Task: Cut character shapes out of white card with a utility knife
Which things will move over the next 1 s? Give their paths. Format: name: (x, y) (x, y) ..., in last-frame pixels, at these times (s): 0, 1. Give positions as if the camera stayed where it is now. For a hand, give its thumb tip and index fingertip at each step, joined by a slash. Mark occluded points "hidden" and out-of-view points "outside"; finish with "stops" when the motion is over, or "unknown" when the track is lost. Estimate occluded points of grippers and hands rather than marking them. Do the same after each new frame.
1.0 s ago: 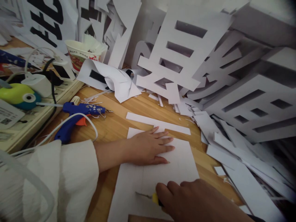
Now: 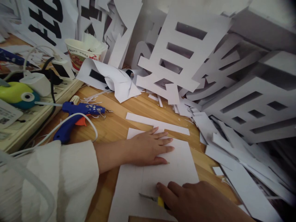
right hand: (172, 206)/(168, 203) (169, 200)/(169, 205)

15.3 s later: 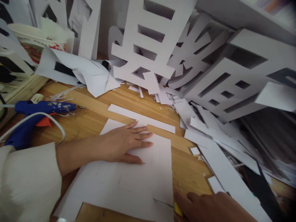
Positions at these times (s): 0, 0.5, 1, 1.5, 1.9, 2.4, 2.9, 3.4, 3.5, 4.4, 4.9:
yellow and black utility knife: hidden hidden hidden (175, 166) (175, 167) (172, 165) (173, 165) (177, 167) (177, 167) (179, 170) (180, 171)
large white card sheet: (127, 173) (128, 173) (118, 173) stops
long narrow white card strip: (141, 118) (141, 118) (146, 123) (147, 126) stops
left hand: (142, 163)/(153, 145) (141, 164)/(153, 145) (136, 173)/(152, 152) (134, 178)/(150, 152) (136, 174)/(151, 152) (136, 176)/(151, 152) (135, 177)/(151, 152) (135, 177)/(151, 153) (136, 177)/(152, 153) (135, 178)/(152, 150) (136, 178)/(153, 150)

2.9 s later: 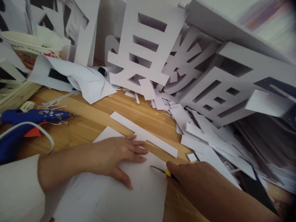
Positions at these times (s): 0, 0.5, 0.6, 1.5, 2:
yellow and black utility knife: (171, 175) (174, 176) (175, 177) (177, 179) (178, 180)
right hand: (172, 178)/(169, 166) (175, 181)/(171, 169) (175, 181)/(171, 169) (177, 181)/(174, 178) (175, 182)/(176, 179)

